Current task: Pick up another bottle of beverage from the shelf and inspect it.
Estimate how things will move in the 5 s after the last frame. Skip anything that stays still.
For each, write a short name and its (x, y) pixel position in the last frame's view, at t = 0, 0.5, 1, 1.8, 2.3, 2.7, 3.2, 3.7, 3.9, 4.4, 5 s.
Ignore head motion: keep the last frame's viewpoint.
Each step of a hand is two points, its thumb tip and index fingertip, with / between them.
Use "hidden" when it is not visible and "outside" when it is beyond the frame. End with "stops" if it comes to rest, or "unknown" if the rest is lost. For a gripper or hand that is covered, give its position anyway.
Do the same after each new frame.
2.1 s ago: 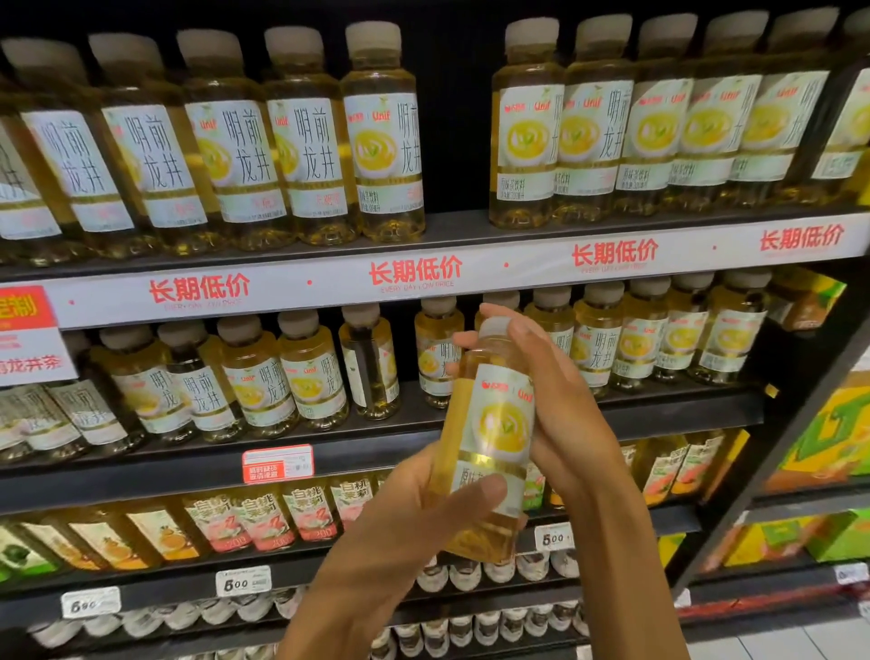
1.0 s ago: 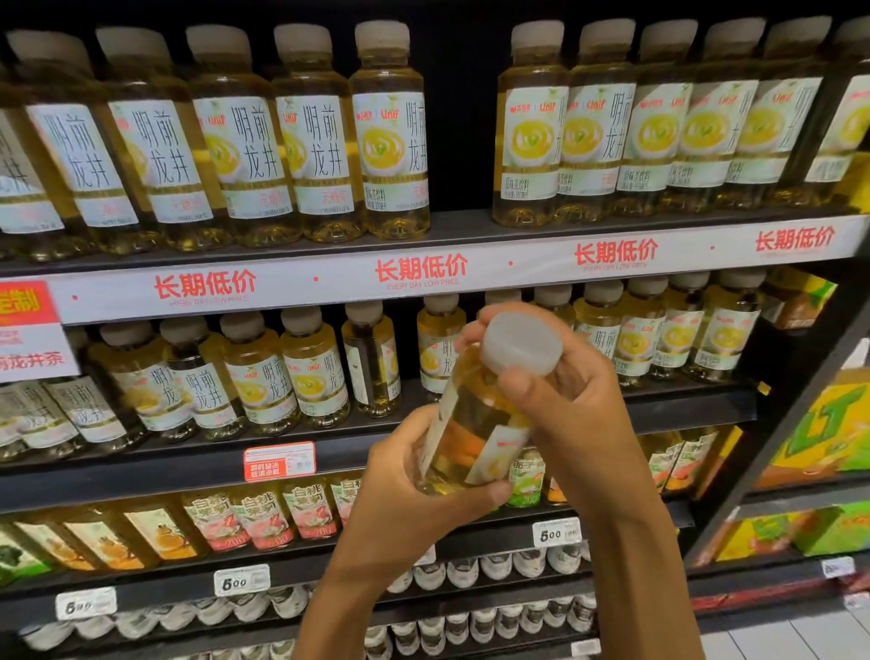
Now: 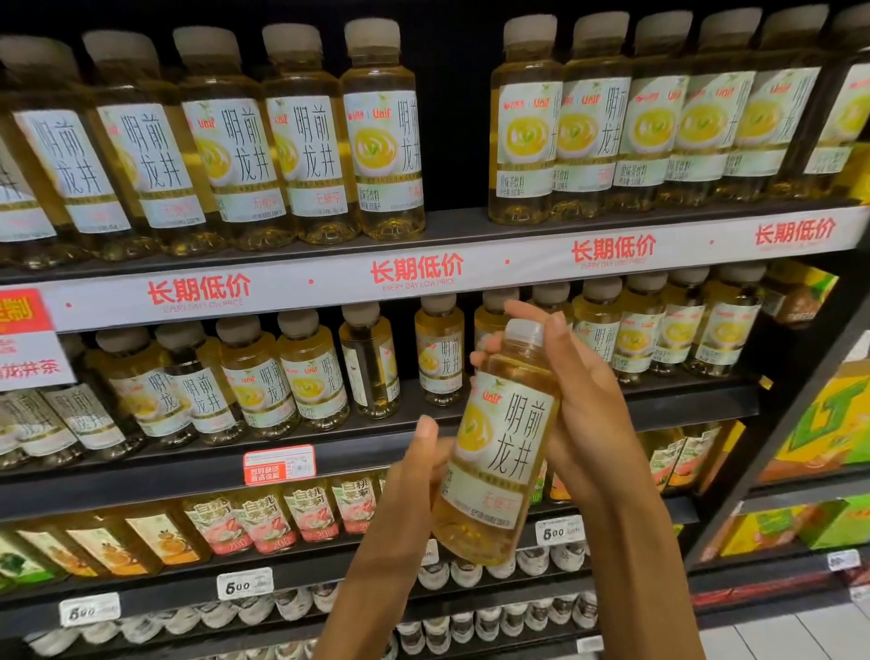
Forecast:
green tea bottle with white cap: (499, 445) (509, 469) (505, 475) (522, 467) (495, 461) (478, 418) (488, 415) (490, 403) (494, 395) (492, 359) (512, 348)
left hand: (438, 422)/(520, 443) (474, 422)/(551, 467) (466, 418)/(549, 481) (487, 411)/(548, 466) (457, 404)/(563, 471) (456, 390)/(510, 410) (426, 521)/(561, 451) (495, 427)/(528, 414) (523, 429)/(529, 386) (542, 419)/(499, 347) (552, 419)/(514, 342)
right hand: (544, 320)/(500, 306) (537, 327)/(493, 317) (540, 326)/(490, 313) (541, 322)/(505, 323) (515, 331)/(478, 321) (472, 286)/(448, 288) (456, 310)/(426, 324) (480, 266)/(457, 272) (486, 249)/(450, 256) (468, 334)/(459, 249) (506, 295)/(487, 217)

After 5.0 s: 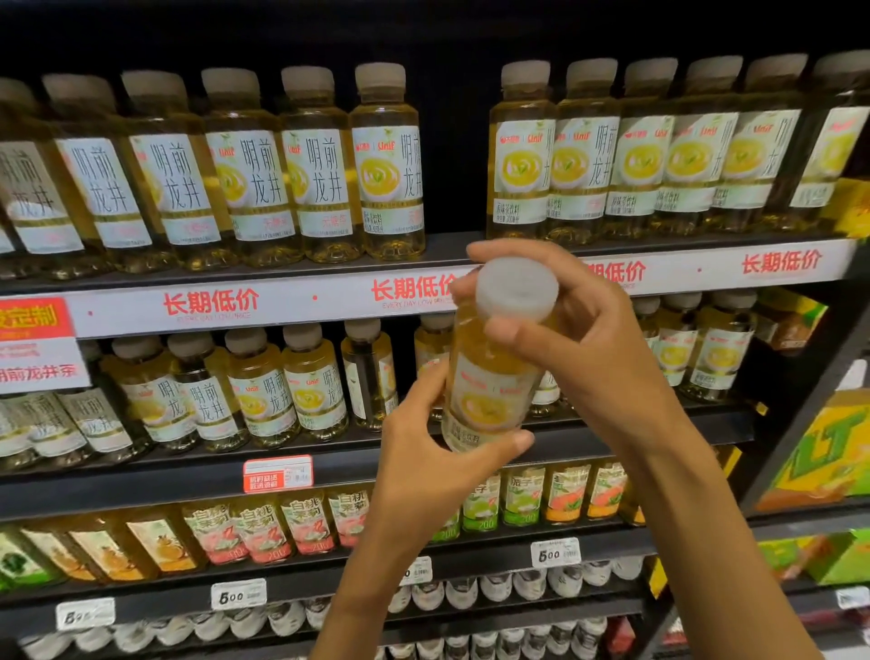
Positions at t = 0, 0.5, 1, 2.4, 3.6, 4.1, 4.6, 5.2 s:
green tea bottle with white cap: (496, 365) (490, 359) (488, 372) (496, 391) (496, 409) (502, 405) (506, 302) (485, 174)
left hand: (535, 434)/(501, 360) (471, 377)/(500, 354) (446, 373)/(479, 360) (469, 381)/(507, 373) (465, 376)/(533, 413) (532, 409)/(570, 432) (549, 363)/(518, 300) (487, 239)/(447, 177)
right hand: (487, 316)/(473, 244) (481, 239)/(451, 256) (473, 240)/(451, 256) (479, 258)/(461, 280) (461, 299)/(435, 320) (470, 294)/(448, 306) (520, 176)/(471, 186) (509, 73)/(510, 37)

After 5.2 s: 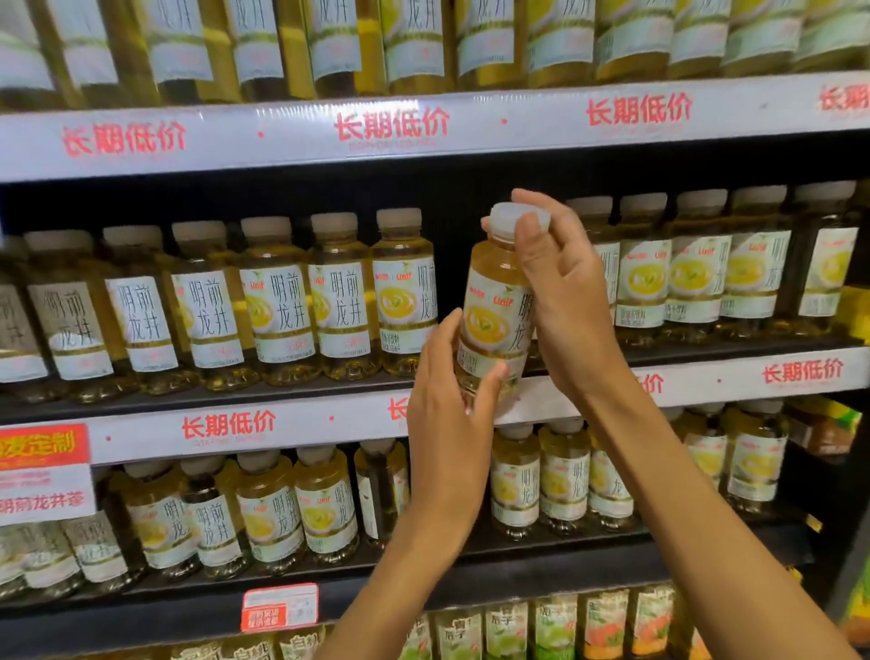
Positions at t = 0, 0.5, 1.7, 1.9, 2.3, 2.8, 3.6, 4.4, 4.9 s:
green tea bottle with white cap: (499, 306) (489, 300) (471, 290) stops
green tea bottle with white cap: (531, 282) (531, 282) (531, 282) (529, 282) (528, 287) (515, 374) (598, 513) (661, 581) (673, 566)
left hand: (504, 365)/(462, 306) (514, 364)/(452, 307) (500, 363)/(466, 311) (504, 359)/(467, 304) (515, 365)/(480, 298) (561, 415)/(512, 342) (590, 528)/(573, 510) (628, 564)/(706, 605) (644, 549)/(684, 568)
right hand: (518, 226)/(517, 195) (490, 216)/(488, 204) (507, 214)/(530, 232) (524, 221)/(530, 195) (523, 242)/(544, 192) (541, 274)/(540, 233) (613, 378)/(566, 382) (687, 467)/(624, 449) (712, 464)/(650, 445)

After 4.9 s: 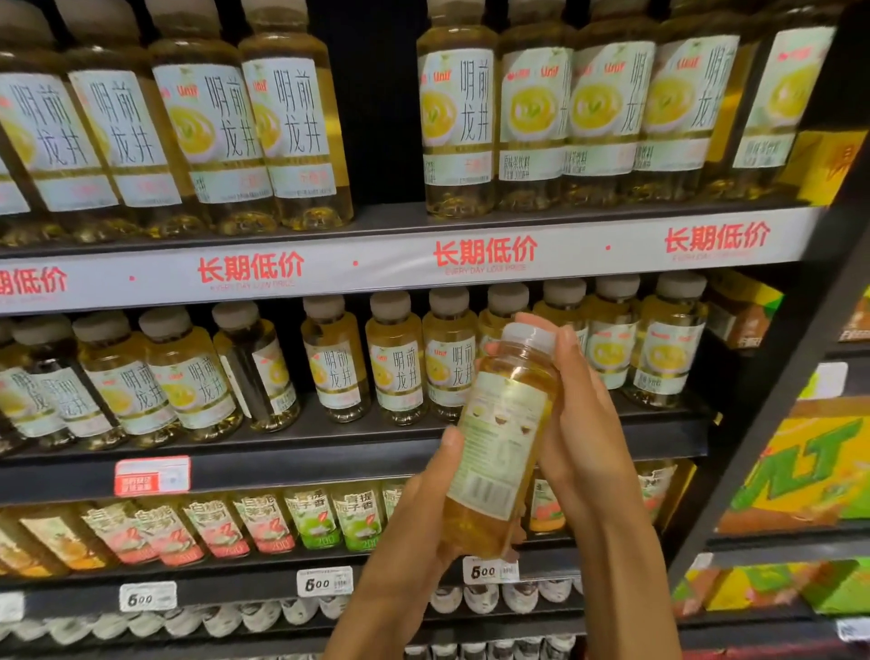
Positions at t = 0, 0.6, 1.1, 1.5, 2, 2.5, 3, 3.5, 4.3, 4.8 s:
green tea bottle with white cap: (500, 442) (516, 454) (537, 467) (517, 468) (510, 444) (510, 452) (527, 455) (513, 478) (495, 483) (502, 477)
left hand: (464, 423)/(521, 446) (477, 435)/(538, 454) (499, 441)/(556, 454) (485, 430)/(562, 493) (475, 419)/(528, 437) (484, 433)/(530, 451) (490, 432)/(543, 443) (481, 436)/(561, 507) (454, 450)/(529, 494) (461, 464)/(543, 489)
right hand: (560, 334)/(509, 318) (563, 341)/(518, 331) (579, 348)/(537, 340) (572, 340)/(521, 327) (568, 332)/(521, 313) (554, 345)/(515, 333) (579, 333)/(538, 337) (562, 340)/(515, 345) (532, 363)/(500, 355) (505, 371)/(452, 387)

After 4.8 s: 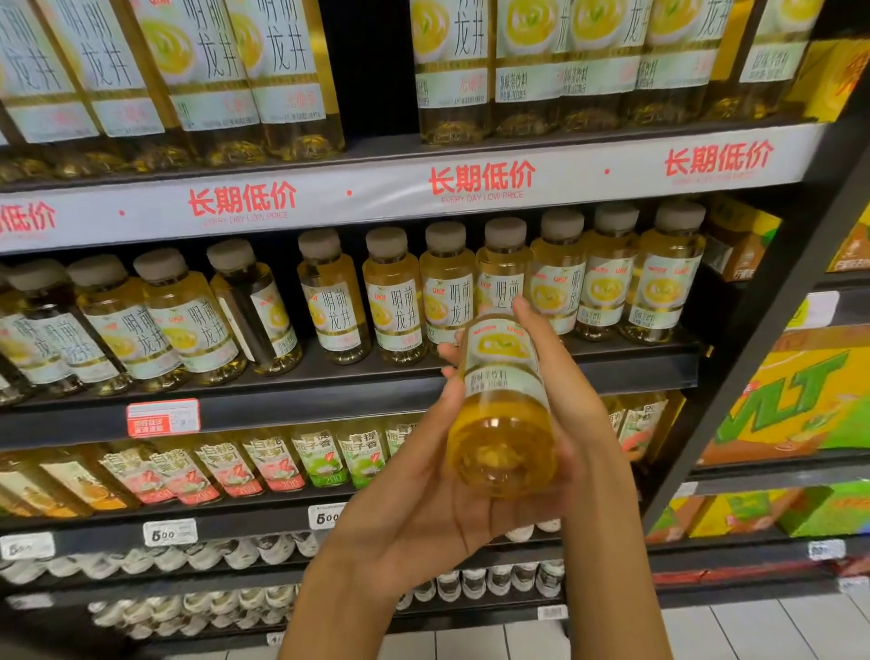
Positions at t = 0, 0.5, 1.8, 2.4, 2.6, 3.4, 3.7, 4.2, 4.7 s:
green tea bottle with white cap: (500, 401) (502, 401) (502, 367) (480, 321) (467, 319) (499, 359) (498, 352) (482, 357) (491, 362)
left hand: (461, 380)/(539, 406) (506, 393)/(568, 426) (523, 450)/(487, 353) (451, 344)/(471, 316) (422, 353)/(459, 333) (446, 354)/(516, 364) (448, 349)/(476, 338) (432, 349)/(479, 350) (446, 352)/(516, 365)
right hand: (504, 301)/(452, 322) (517, 300)/(472, 310) (536, 276)/(507, 232) (484, 239)/(491, 197) (494, 218)/(475, 185) (487, 208)/(456, 199) (477, 213)/(469, 224) (478, 210)/(446, 203) (491, 196)/(446, 199)

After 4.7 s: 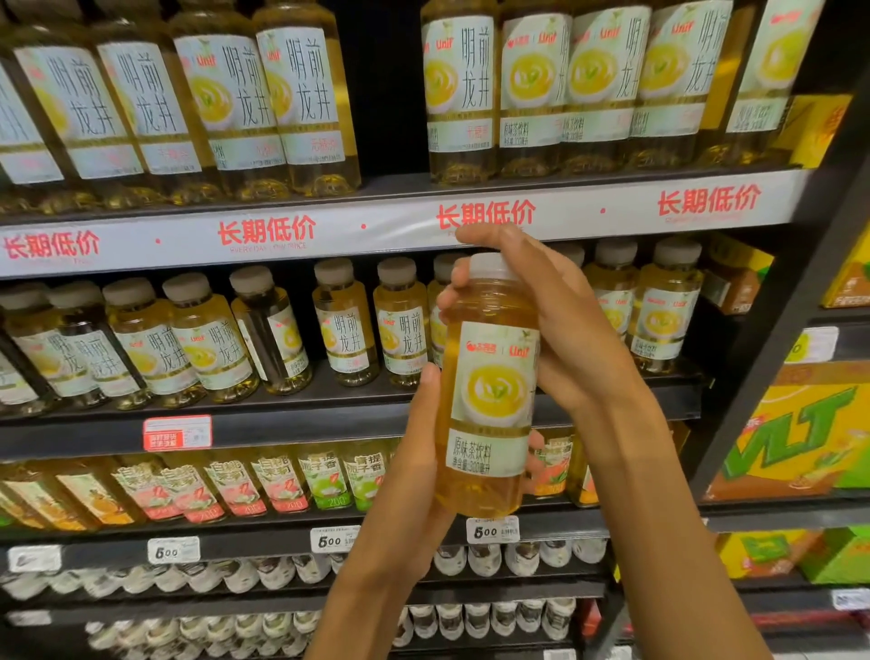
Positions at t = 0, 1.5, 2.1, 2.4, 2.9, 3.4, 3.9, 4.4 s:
green tea bottle with white cap: (489, 386) (495, 400) (504, 365) (499, 339) (521, 353) (527, 340) (505, 343) (512, 339)
left hand: (447, 376)/(515, 391) (490, 407)/(546, 411) (538, 429)/(521, 359) (546, 424)/(503, 352) (532, 437)/(523, 374) (554, 429)/(518, 345) (544, 424)/(496, 349) (506, 404)/(498, 345)
right hand: (490, 234)/(450, 236) (471, 295)/(452, 311) (489, 255)/(479, 234) (496, 251)/(489, 208) (529, 241)/(499, 216) (558, 200)/(503, 196) (522, 231)/(489, 212) (525, 229)/(499, 206)

